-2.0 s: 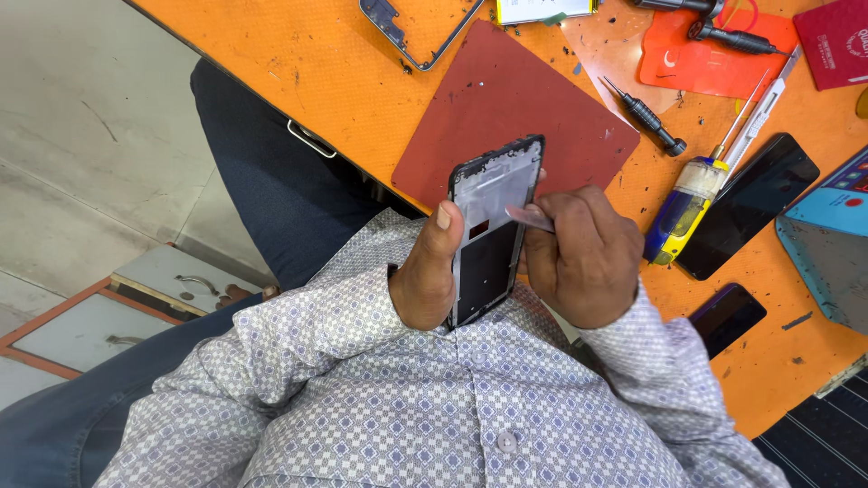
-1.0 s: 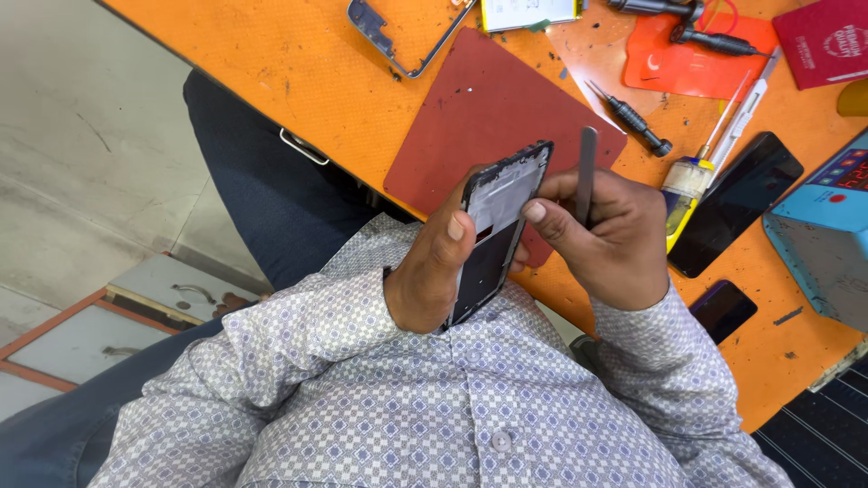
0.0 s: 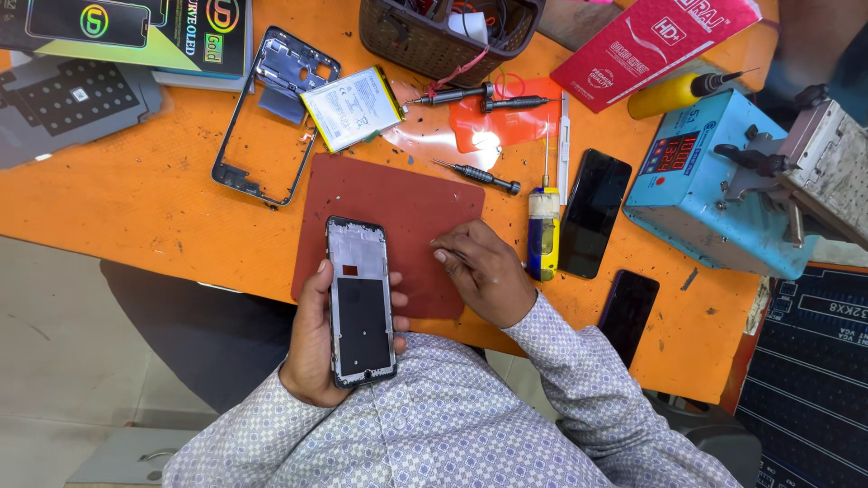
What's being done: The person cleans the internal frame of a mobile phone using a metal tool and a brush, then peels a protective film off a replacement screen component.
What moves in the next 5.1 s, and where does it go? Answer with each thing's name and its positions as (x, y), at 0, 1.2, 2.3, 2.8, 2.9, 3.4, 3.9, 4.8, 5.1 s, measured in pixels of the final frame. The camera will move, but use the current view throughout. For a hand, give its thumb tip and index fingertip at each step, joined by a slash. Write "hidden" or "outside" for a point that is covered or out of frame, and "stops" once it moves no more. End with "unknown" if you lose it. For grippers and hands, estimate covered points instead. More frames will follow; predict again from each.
long metal tweezers: (458, 253) (461, 241) (468, 247) (472, 237) (474, 230) (462, 217) (459, 218) (463, 221) (467, 218)
right hand: (441, 257)/(440, 245) (408, 260)/(412, 251) (410, 262)/(417, 256) (415, 243)/(422, 239) (416, 234)/(427, 227) (404, 229)/(417, 221) (400, 230)/(413, 224) (404, 235)/(415, 230) (412, 239)/(422, 231)

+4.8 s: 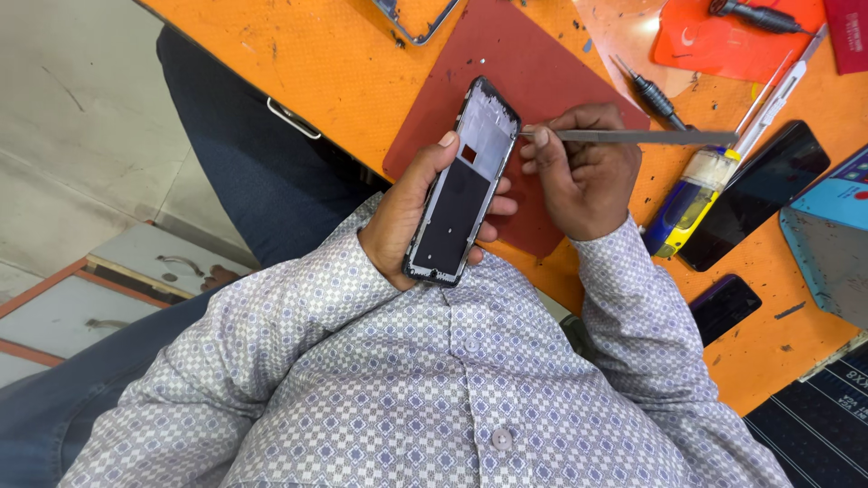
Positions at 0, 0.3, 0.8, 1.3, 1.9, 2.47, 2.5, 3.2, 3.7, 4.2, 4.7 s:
phone internal frame: (464, 183) (461, 182) (460, 183) (459, 181) (457, 182) (447, 193) stops
long metal tweezers: (629, 136) (634, 133) (620, 139) (625, 151) (621, 151) (601, 199) (599, 197) (576, 197) (565, 183) (577, 183) (553, 160)
left hand: (442, 137)/(501, 183) (439, 135)/(501, 181) (439, 136)/(500, 181) (432, 134)/(498, 175) (431, 129)/(503, 176) (417, 133)/(498, 169) stops
right hand: (543, 128)/(557, 126) (549, 136)/(563, 131) (534, 139)/(551, 136) (540, 144)/(556, 138) (545, 134)/(559, 132) (548, 159)/(567, 155) (547, 159)/(568, 157) (534, 154)/(553, 166) (528, 151)/(545, 161) (526, 144)/(542, 151) (509, 124)/(511, 122)

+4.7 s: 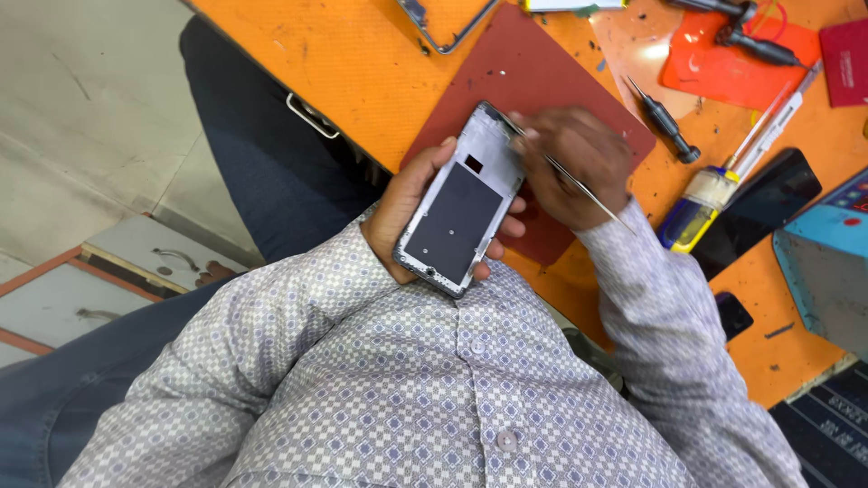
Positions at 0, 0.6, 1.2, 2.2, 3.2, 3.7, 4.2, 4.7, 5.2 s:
long metal tweezers: (567, 175) (564, 154) (580, 144) (592, 112) (595, 111) (588, 111) (609, 130) (607, 123) (599, 123)
right hand: (526, 139)/(529, 136) (502, 127)/(518, 121) (512, 130)/(522, 121) (512, 106)/(523, 97) (513, 109)/(525, 97) (502, 106)/(517, 101) (526, 121)/(539, 118) (522, 115)/(535, 108) (514, 111)/(526, 109)

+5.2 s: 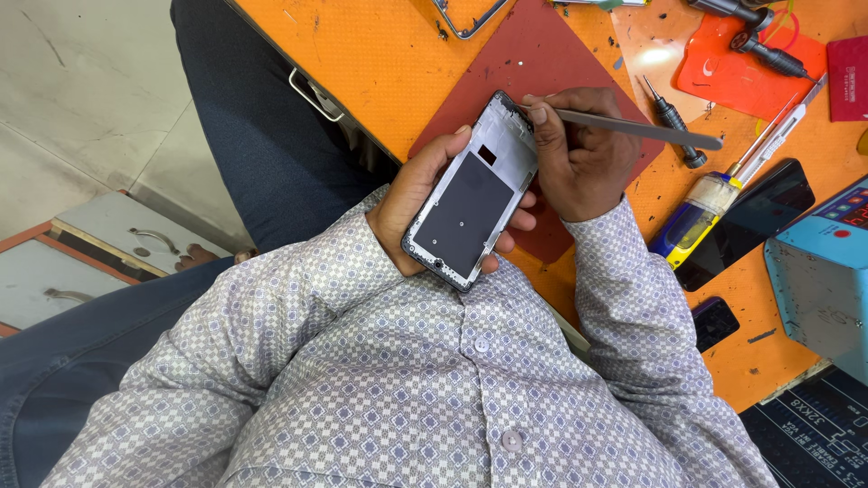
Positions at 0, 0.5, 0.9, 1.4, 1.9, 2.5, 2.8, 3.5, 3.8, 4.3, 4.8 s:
long metal tweezers: (623, 126) (618, 144) (637, 170) (610, 207) (600, 199) (593, 185) (581, 157) (596, 167) stops
right hand: (536, 108)/(548, 106) (540, 116)/(554, 119) (562, 140)/(574, 146) (559, 159)/(579, 166) (551, 152)/(566, 152) (539, 138)/(553, 140) (521, 118)/(535, 117) (537, 126)/(555, 126) (536, 123)/(554, 125) (539, 122)/(557, 128) (521, 133)/(542, 137)

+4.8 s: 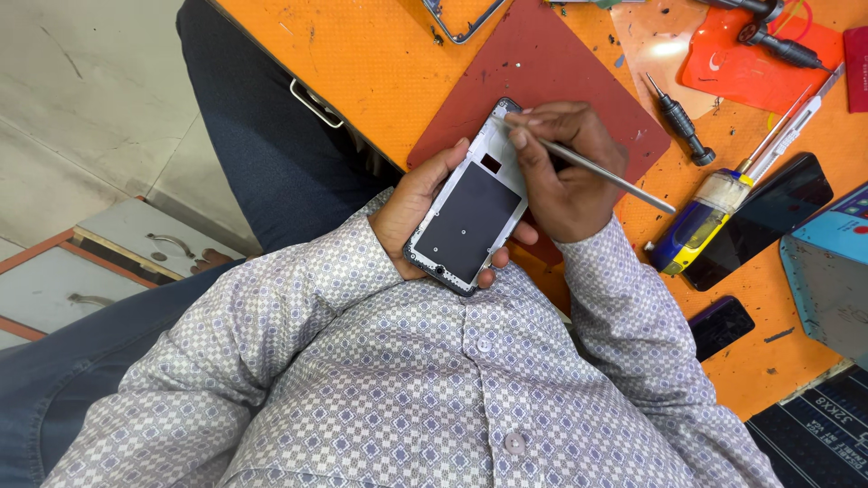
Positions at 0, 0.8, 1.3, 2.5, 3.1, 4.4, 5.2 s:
phone internal frame: (476, 197) (482, 196) (485, 195) (489, 194) (495, 195) (493, 194) (493, 206)
long metal tweezers: (591, 167) (566, 210) (558, 227) (495, 297) (519, 271) (543, 240) (532, 187)
left hand: (456, 138)/(524, 191) (461, 139)/(515, 187) (458, 143)/(507, 190) (472, 144)/(522, 175) (478, 154)/(510, 177) (478, 152)/(508, 192) (478, 150)/(521, 200)
right hand: (517, 130)/(539, 133) (495, 170)/(513, 177) (483, 189)/(499, 189) (427, 277)/(448, 274) (444, 262)/(452, 252) (456, 237)/(471, 227) (445, 231)/(447, 222)

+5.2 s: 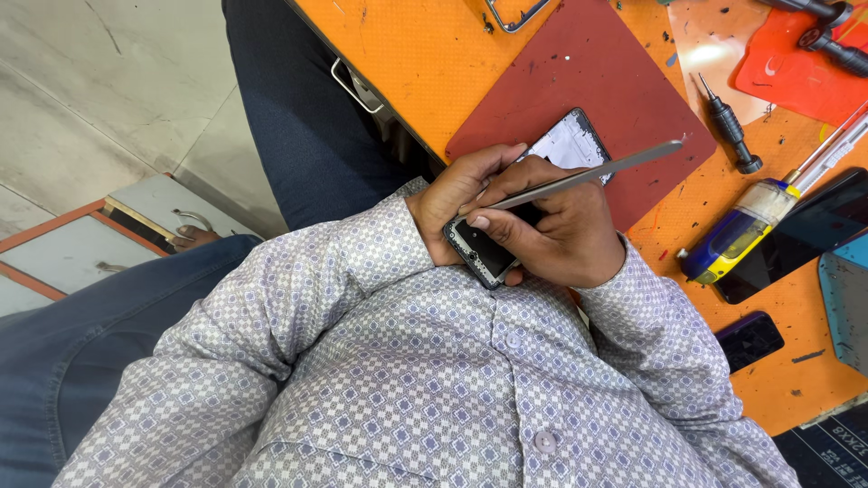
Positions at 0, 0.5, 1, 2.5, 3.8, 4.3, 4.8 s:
long metal tweezers: (572, 179) (575, 164) (584, 166) (634, 96) (658, 99) (641, 110) (648, 109)
right hand: (480, 219)/(481, 211) (483, 206)/(490, 192) (486, 201)/(491, 190) (534, 137)/(550, 136) (555, 128)/(567, 122) (543, 142)/(553, 141) (548, 143)/(554, 136)

